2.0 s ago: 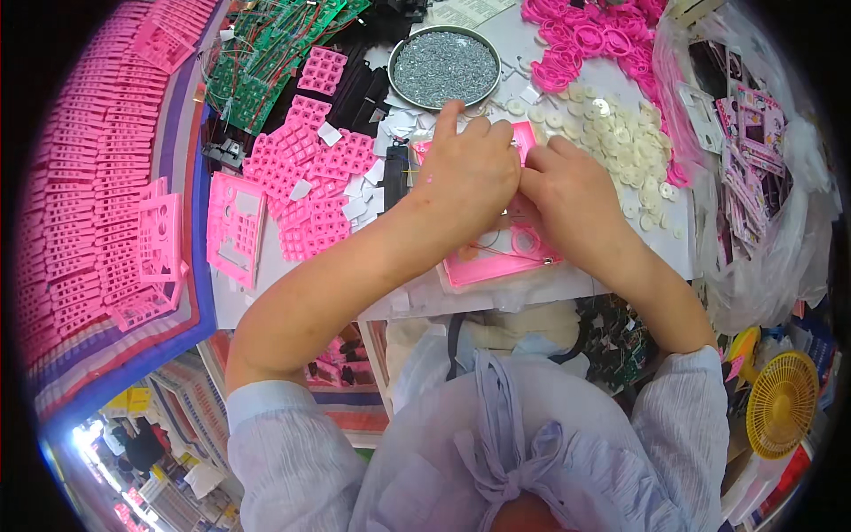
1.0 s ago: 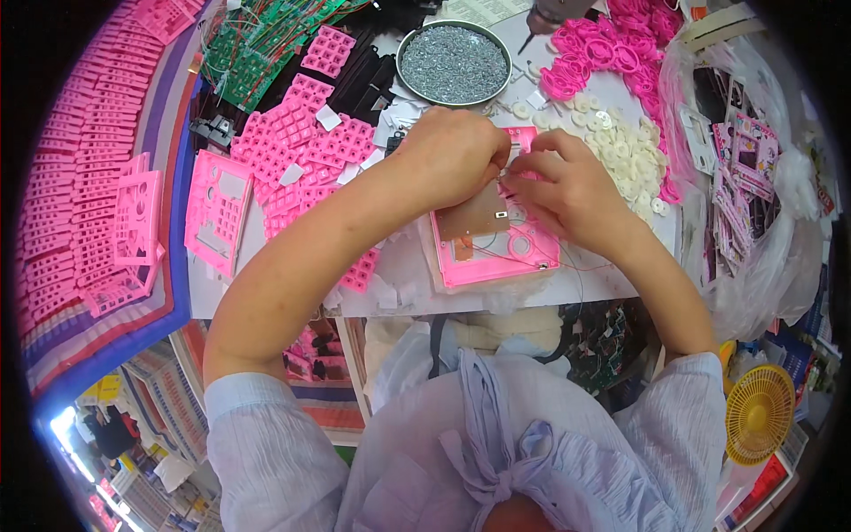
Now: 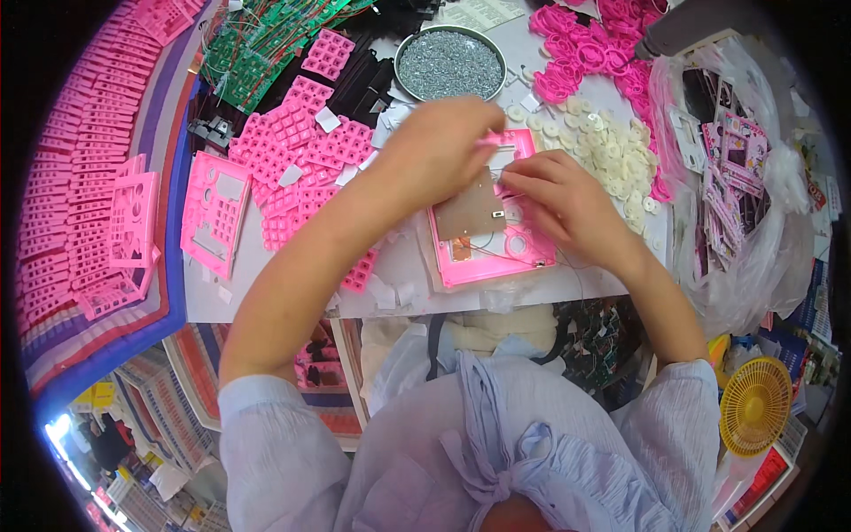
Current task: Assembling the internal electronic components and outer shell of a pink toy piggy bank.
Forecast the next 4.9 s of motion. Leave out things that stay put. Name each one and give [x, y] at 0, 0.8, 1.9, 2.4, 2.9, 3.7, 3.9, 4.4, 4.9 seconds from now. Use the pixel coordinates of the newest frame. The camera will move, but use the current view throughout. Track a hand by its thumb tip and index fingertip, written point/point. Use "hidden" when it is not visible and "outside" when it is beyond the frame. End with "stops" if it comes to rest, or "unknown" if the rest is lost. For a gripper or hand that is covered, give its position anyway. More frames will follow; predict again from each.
brown-backed circuit board with wires: [468, 209] [470, 205] [471, 205] [475, 205] [475, 206] [466, 201] [471, 201] [464, 227] [464, 227]
black plastic roller module: hidden hidden hidden hidden hidden hidden outside [504, 193] [487, 191]
left hand: [487, 138]/[492, 119] [445, 144]/[444, 113] [469, 167]/[464, 161] [465, 181]/[466, 172] [453, 185]/[455, 179] [451, 174]/[449, 169] [455, 167]/[453, 162] [443, 165]/[440, 160] [449, 178]/[455, 170]
right hand: [528, 209]/[514, 185] [460, 143]/[471, 137] [489, 167]/[484, 150] [519, 175]/[495, 144] [619, 35]/[618, 21] outside outside [518, 215]/[518, 165] [498, 218]/[481, 153]

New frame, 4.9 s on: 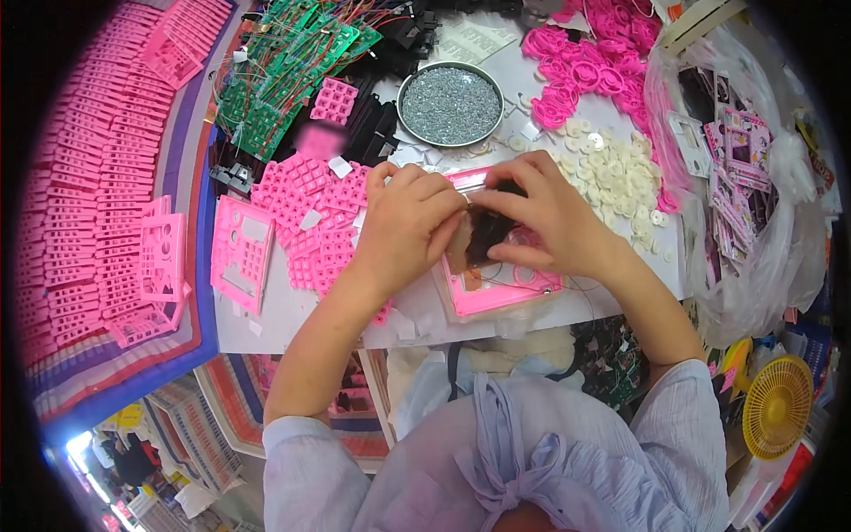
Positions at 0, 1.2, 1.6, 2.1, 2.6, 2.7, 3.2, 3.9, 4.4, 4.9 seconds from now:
black plastic roller module: [491, 225] [474, 232] [478, 232] [476, 232] [470, 237] [470, 236] [473, 235] [482, 219] stops
gray electric screwdriver: [700, 20] [700, 20] [700, 20] [700, 20] [700, 20] [700, 20] [700, 20] [700, 20] [627, 46] [701, 133]
left hand: [454, 215]/[459, 208] [451, 235]/[462, 219] [456, 233]/[461, 221] [452, 243]/[464, 228] [467, 226]/[460, 225] [467, 225]/[461, 226] [468, 225]/[460, 224] [466, 214]/[455, 213] [467, 104]/[462, 99] [493, 230]/[489, 219]
right hand: [503, 249]/[481, 190] [512, 247]/[486, 222] [503, 246]/[484, 213] [496, 246]/[484, 223] [498, 248]/[494, 230] [499, 250]/[498, 232] [502, 268]/[500, 232] [702, 66]/[714, 27] [584, 46]/[567, 5] [617, 152]/[588, 76]

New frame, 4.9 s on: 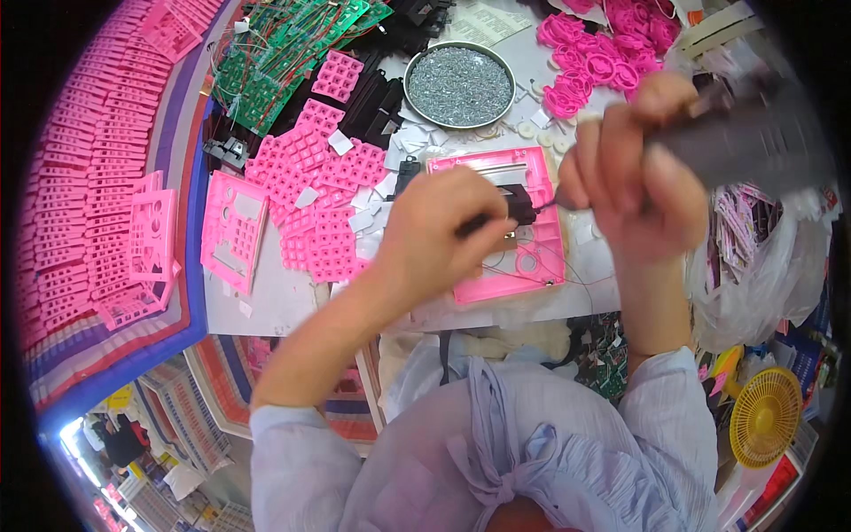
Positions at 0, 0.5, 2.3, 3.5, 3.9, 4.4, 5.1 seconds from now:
black plastic roller module: [504, 209] [504, 209] [496, 176] [475, 172] [491, 166] stops
gray electric screwdriver: [731, 146] [734, 250] [630, 4] stops
left hand: [500, 218]/[497, 207] [497, 252]/[497, 239] [476, 236]/[439, 165] [467, 222]/[471, 178] [457, 211]/[460, 167] [447, 202]/[451, 166] [430, 131]/[426, 111]
right hand: [650, 154]/[625, 71] [621, 288]/[628, 189] [507, 162]/[510, 161] [521, 223]/[514, 197] [537, 216]/[523, 190] [525, 221]/[528, 204] [532, 210]/[518, 157]

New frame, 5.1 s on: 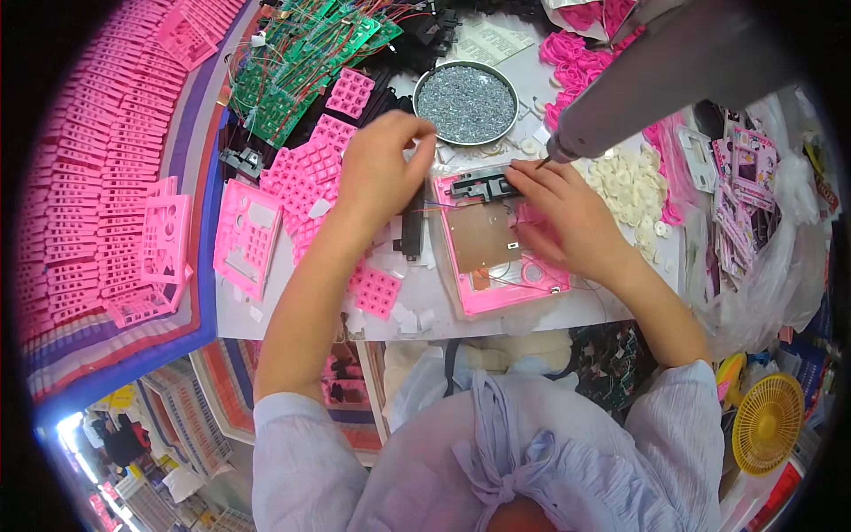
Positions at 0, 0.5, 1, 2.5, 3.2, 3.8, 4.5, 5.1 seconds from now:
brown-backed circuit board with wires: [480, 237] [480, 237] [480, 237] [469, 254] hidden hidden hidden hidden
gray electric screwdriver: [658, 74] [576, 58] [720, 160] [539, 7] stops
pink piggy bank front panel: [247, 237] [247, 237] [247, 237] [247, 237] [247, 237] [247, 237] [250, 249] [472, 246]
left hand: [433, 148]/[429, 129] [469, 97]/[454, 101] [501, 173]/[494, 171] [456, 218]/[457, 177] [411, 361]/[417, 338] [320, 189]/[308, 161] [224, 253]/[217, 243] [419, 251]/[418, 229]
right hand: [531, 223]/[516, 172] [533, 50]/[505, 9] [662, 159]/[614, 104] [582, 58]/[577, 48] [533, 228]/[542, 223] [578, 223]/[577, 208] [570, 238]/[569, 230] [537, 266]/[539, 180]

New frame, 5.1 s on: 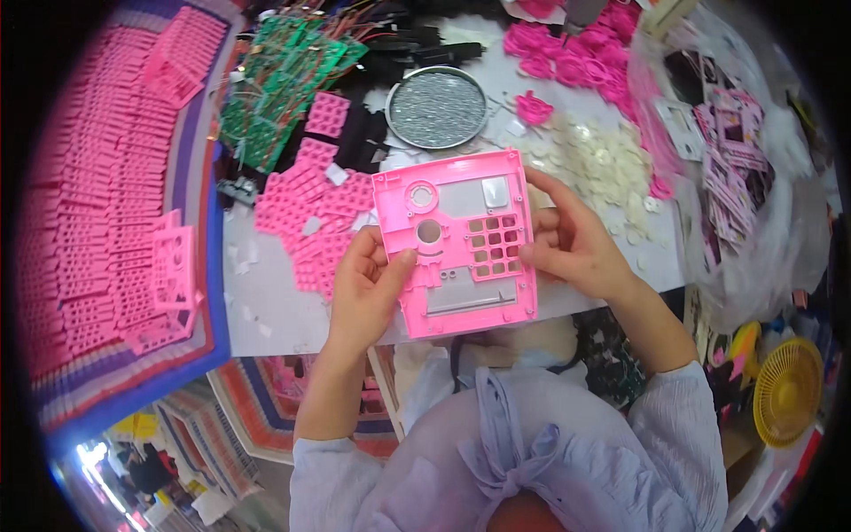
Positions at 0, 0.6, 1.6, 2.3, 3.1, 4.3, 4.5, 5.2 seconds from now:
gray electric screwdriver: [585, 11] [585, 11] [585, 11] [585, 11] [585, 11] [585, 11] [564, 83] [689, 212]
pink piggy bank front panel: [457, 243] [487, 301] [479, 233] [486, 226] [476, 227] stops
left hand: [406, 253]/[404, 232] [426, 221]/[428, 190] [446, 275]/[458, 237] [482, 299]/[485, 269] [503, 277]/[496, 265] [443, 114]/[436, 109] [448, 108]/[431, 110] [507, 259]/[507, 254]
right hand: [521, 256]/[516, 173] [532, 269]/[498, 201] [540, 252]/[522, 205] [543, 154]/[543, 145] [523, 244]/[526, 234] [708, 149]/[730, 116] [607, 63]/outside [586, 243]/[586, 178]

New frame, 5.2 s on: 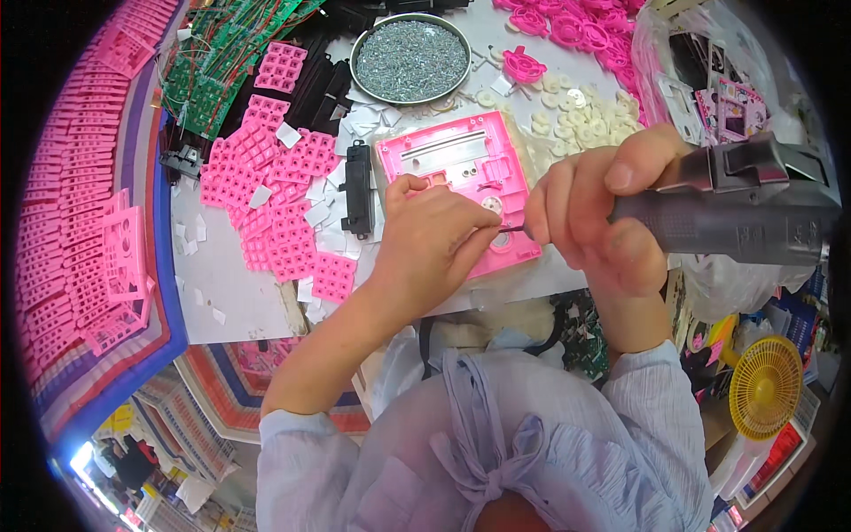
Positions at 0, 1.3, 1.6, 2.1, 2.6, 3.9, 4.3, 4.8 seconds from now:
gray electric screwdriver: [725, 213] [649, 119] [703, 66] outside stops
pink piggy bank front panel: [456, 193] [452, 202] [454, 211] stops
pink keypad button sheet: hidden hidden [264, 255] [377, 273] [438, 210] hidden [418, 217] hidden
brown-backed circuit board with wires: hidden hidden hidden hidden hidden [193, 83] [183, 105] [365, 202]
left hand: [488, 233]/[488, 228] [478, 246]/[481, 227] [295, 260]/[279, 239] [353, 288]/[341, 293] [383, 280]/[369, 255] [209, 87]/[197, 103] [194, 113]/[175, 128] [343, 237]/[301, 186]
right hand: [614, 238]/[617, 152] [536, 163]/[534, 102] [616, 71]/[609, 24] [449, 261]/[433, 221] [431, 198]/[427, 181] [457, 289]/[426, 204] [429, 264]/[389, 170] [380, 178]/[362, 171]

